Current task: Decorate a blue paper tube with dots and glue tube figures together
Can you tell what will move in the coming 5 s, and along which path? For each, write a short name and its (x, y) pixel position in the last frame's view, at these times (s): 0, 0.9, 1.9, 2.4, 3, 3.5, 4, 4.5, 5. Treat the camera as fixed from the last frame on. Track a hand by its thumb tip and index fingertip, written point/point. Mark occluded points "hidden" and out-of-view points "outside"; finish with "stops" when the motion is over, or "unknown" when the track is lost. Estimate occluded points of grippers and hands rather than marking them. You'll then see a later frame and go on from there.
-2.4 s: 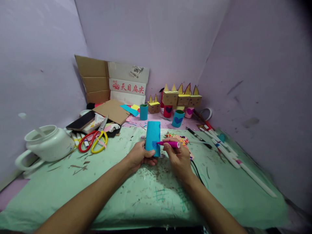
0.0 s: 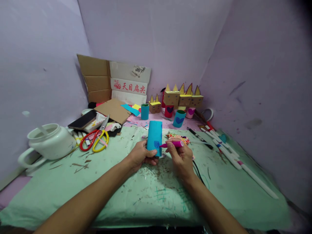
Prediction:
tall blue paper tube: (155, 138) (155, 138) (155, 138) (155, 138) (156, 139) (156, 140) (152, 141) (158, 147) (158, 148)
left hand: (162, 152)/(157, 146) (161, 152)/(157, 146) (162, 153)/(157, 146) (162, 151)/(157, 146) (163, 152)/(157, 146) (159, 139)/(159, 144) (159, 144)/(158, 140) (166, 150)/(165, 139) (166, 151)/(163, 138)
right hand: (168, 142)/(165, 144) (167, 142)/(165, 145) (167, 144)/(165, 145) (166, 144)/(164, 146) (172, 141)/(169, 141) (169, 140)/(167, 135) (170, 144)/(165, 137) (173, 144)/(170, 140) (170, 143)/(167, 140)

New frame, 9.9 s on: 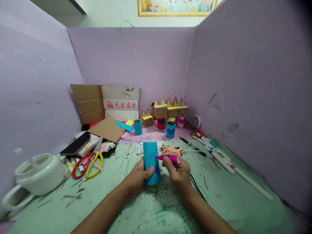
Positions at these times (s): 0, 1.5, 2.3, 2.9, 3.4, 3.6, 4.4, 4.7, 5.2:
pink marker pen: (169, 159) (166, 159) (168, 158) (169, 157) (168, 158) (172, 156) (170, 147) (166, 150) (163, 152)
right hand: (164, 157)/(161, 157) (163, 158)/(159, 158) (164, 158)/(160, 156) (165, 157)/(161, 155) (164, 157)/(161, 157) (169, 154)/(165, 153) (169, 142)/(165, 144) (165, 145)/(162, 147) (160, 147)/(158, 152)

